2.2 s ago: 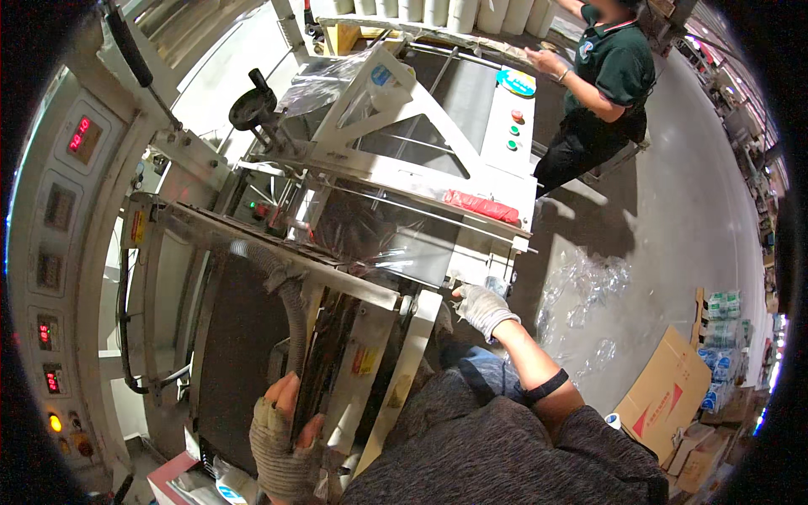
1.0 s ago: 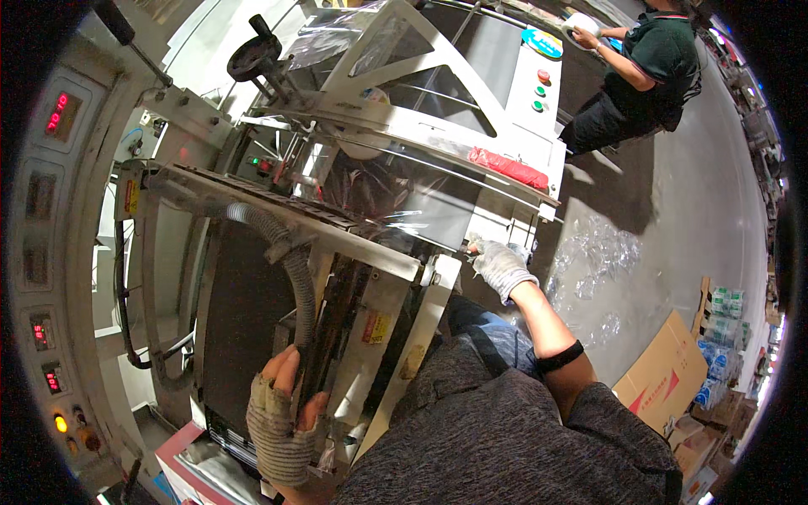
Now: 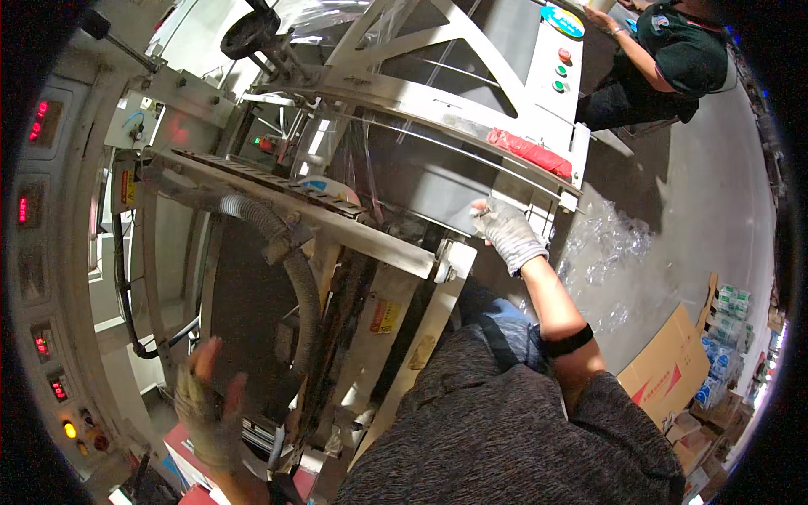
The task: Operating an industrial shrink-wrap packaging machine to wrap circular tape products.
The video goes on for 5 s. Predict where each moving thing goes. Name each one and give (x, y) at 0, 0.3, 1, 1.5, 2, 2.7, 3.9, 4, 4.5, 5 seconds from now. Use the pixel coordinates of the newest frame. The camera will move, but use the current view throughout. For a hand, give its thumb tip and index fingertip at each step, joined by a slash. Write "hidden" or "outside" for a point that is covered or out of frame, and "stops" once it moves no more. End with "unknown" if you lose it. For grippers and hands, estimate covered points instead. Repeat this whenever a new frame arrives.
white tape roll with blue and yellow label: (328, 193) (328, 193) (309, 240) (259, 354) (257, 380) hidden hidden hidden hidden hidden
white tape roll with blue and yellow label: (602, 6) (602, 6) (602, 6) (602, 6) (602, 6) (602, 6) (602, 6) (602, 6) (602, 6) (311, 254)
clear shrink-wrap film: (385, 170) (385, 170) (398, 180) (396, 170) (407, 160) (407, 160) (407, 160) (407, 160) (407, 160) (387, 163)
left hand: (239, 384)/(211, 344) (270, 309)/(254, 263) (320, 280)/(301, 228) (255, 374)/(240, 336) (230, 398)/(199, 369) (211, 369)/(193, 339) (216, 368)/(200, 343) (218, 369)/(201, 343) (239, 343)/(221, 310) (326, 282)/(305, 221)
right hand: (474, 220)/(473, 213) (454, 196)/(463, 174) (445, 193)/(447, 194) (445, 192)/(454, 178) (475, 265)/(479, 264) (479, 319)/(487, 309) (478, 317)/(488, 305) (478, 316)/(487, 305) (470, 222)/(468, 196) (442, 187)/(443, 181)

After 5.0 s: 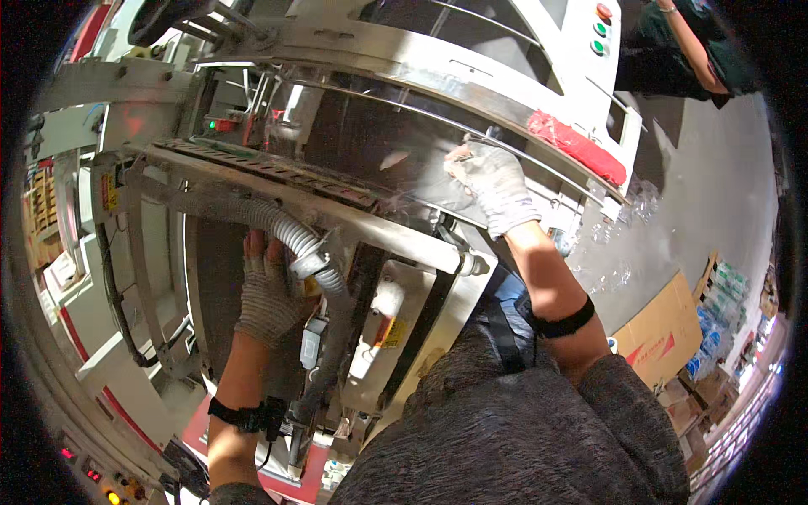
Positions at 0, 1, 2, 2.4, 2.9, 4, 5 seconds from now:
white tape roll with blue and yellow label: (293, 271) (257, 381) hidden hidden hidden hidden hidden
white tape roll with blue and yellow label: hidden hidden outside outside outside (293, 271) (232, 347)
clear shrink-wrap film: (379, 158) (398, 185) (398, 185) (398, 185) (398, 185) (387, 156) (376, 153)
left hand: (316, 291)/(279, 231) (229, 406)/(191, 390) (318, 459)/(283, 439) (271, 444)/(250, 429) (224, 404)/(201, 377) (308, 293)/(281, 233) (262, 359)/(218, 326)
right hand: (449, 168)/(451, 159) (489, 255)/(496, 254) (509, 298)/(522, 285) (516, 264)/(528, 252) (509, 232)/(513, 224) (450, 166)/(452, 157) (515, 217)/(530, 179)

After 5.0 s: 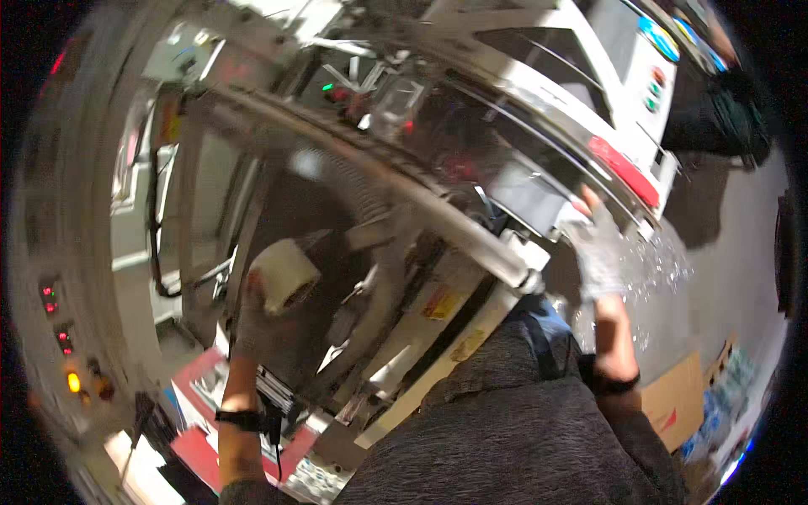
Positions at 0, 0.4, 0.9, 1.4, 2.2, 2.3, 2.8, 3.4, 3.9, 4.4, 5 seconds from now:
white tape roll with blue and yellow label: (285, 275) (257, 308) (267, 361) (283, 399) (283, 399) (283, 399) hidden hidden hidden hidden hidden
white tape roll with blue and yellow label: hidden hidden hidden hidden hidden hidden hidden (388, 194) (302, 332) (275, 399) hidden
clear shrink-wrap film: (448, 151) (448, 151) (448, 151) (448, 151) (448, 151) (448, 151) (448, 151) (456, 163) (466, 151) stops
left hand: (291, 320)/(258, 275) (263, 317)/(249, 284) (245, 363)/(230, 339) (228, 324)/(221, 302) (232, 314)/(228, 294) (233, 314)/(229, 292) (300, 292)/(294, 239) (362, 255)/(354, 201) (287, 368)/(275, 319) (261, 336)/(239, 309) (258, 335)/(245, 306)
right hand: (564, 220)/(580, 194) (581, 313)/(585, 298) (560, 305)/(563, 300) (565, 279)/(562, 280) (548, 239)/(551, 242) (547, 236)/(549, 237) (522, 189)/(540, 164) (505, 177)/(515, 181) (513, 182)/(523, 168) (533, 308)/(544, 307) (530, 322)/(541, 318)

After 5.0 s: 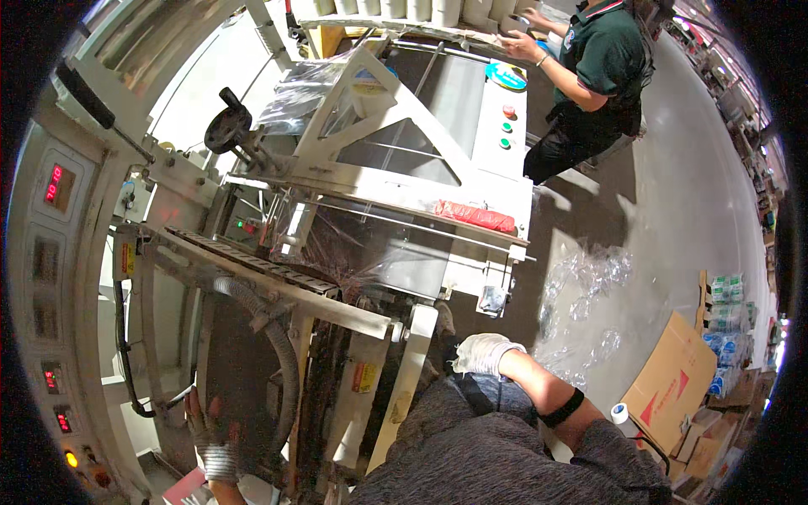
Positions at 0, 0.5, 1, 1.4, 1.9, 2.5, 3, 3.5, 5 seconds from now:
white tape roll with blue and yellow label: (371, 86) (371, 86) (371, 86) (371, 86) (371, 86) (371, 86) (292, 225) (270, 323) hidden
left hand: (227, 424)/(212, 400) (224, 420)/(210, 392) (220, 421)/(210, 395) (222, 421)/(214, 391) (228, 409)/(215, 381) (257, 375)/(238, 327) (308, 342)/(283, 300) (267, 403)/(243, 365) (221, 431)/(205, 409)
right hand: (457, 368)/(470, 363) (459, 368)/(472, 361) (456, 364)/(469, 358) (458, 366)/(471, 359) (453, 315)/(467, 310) (399, 265)/(409, 242) (409, 256)/(406, 252) (393, 249)/(400, 252) (468, 367)/(478, 362)

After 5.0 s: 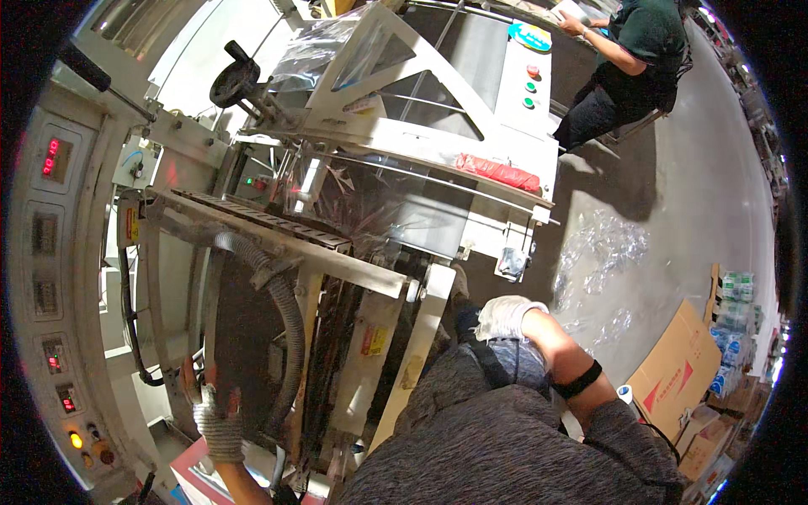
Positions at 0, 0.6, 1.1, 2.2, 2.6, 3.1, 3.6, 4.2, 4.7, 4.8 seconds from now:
white tape roll with blue and yellow label: (357, 104) (357, 104) (357, 104) (302, 265) (267, 358) (239, 390) (254, 449) hidden hidden hidden
left hand: (227, 398)/(210, 375) (222, 373)/(209, 346) (231, 372)/(218, 339) (317, 306)/(293, 254) (268, 397)/(254, 357) (249, 393)/(219, 364) (238, 385)/(217, 350) (240, 378)/(221, 334) (237, 373)/(223, 330) (242, 374)/(225, 327)
right hand: (482, 334)/(492, 330) (481, 281)/(479, 275) (443, 253)/(449, 244) (419, 220)/(428, 216) (415, 213)/(424, 210) (466, 282)/(469, 279) (473, 280)/(477, 280) (466, 255)/(470, 260) (457, 241)/(462, 245) (456, 238)/(460, 242)

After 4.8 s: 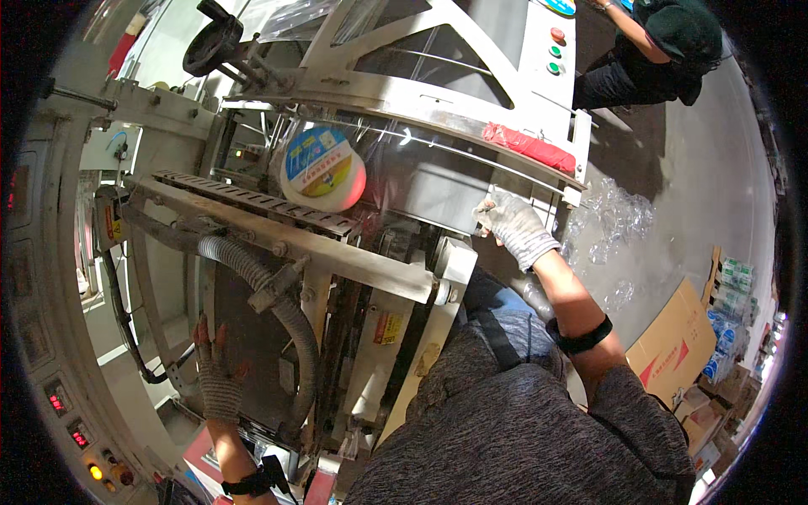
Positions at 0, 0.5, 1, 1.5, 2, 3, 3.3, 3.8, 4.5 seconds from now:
white tape roll with blue and yellow label: (322, 168) (309, 214) (299, 262) (299, 268) (264, 379) (266, 443) hidden hidden hidden
white tape roll with blue and yellow label: outside outside outside outside outside outside outside outside (269, 282)
left hand: (246, 371)/(223, 324) (258, 351)/(231, 303) (319, 295)/(295, 237) (314, 291)/(289, 242) (267, 407)/(249, 373) (238, 384)/(221, 364) (230, 373)/(215, 352) (232, 357)/(221, 331) (259, 334)/(240, 292)
right hand: (476, 214)/(480, 217) (451, 201)/(457, 184) (423, 194)/(427, 185) (428, 185)/(437, 181) (457, 199)/(463, 189) (481, 282)/(489, 276) (485, 259)/(492, 246) (480, 229)/(487, 226) (435, 189)/(444, 173)

